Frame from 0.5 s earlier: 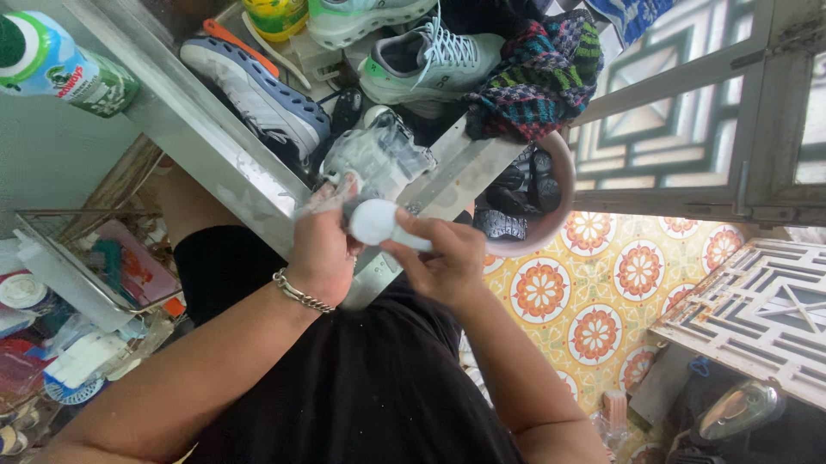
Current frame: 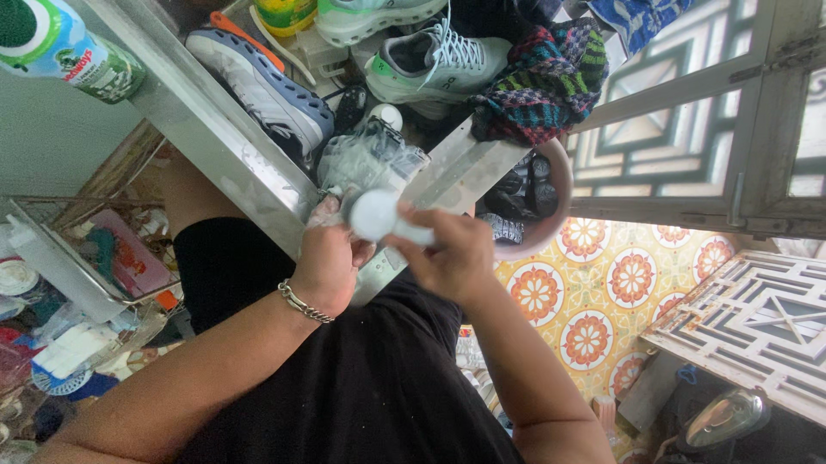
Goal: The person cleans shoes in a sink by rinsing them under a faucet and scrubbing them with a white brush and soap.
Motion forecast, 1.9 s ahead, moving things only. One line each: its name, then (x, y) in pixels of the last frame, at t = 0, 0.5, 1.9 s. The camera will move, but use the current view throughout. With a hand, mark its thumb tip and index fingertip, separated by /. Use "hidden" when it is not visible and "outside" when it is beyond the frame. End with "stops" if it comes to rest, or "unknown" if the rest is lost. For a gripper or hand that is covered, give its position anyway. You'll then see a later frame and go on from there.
white scrub brush: (383, 218) (425, 183) (321, 213)
soapy white and grey sneaker: (366, 170) (359, 179) (299, 182)
left hand: (359, 206)/(359, 204) (341, 199)/(344, 205) (258, 234)/(279, 219)
right hand: (409, 225)/(426, 200) (412, 211)/(429, 183) (327, 237)/(332, 204)

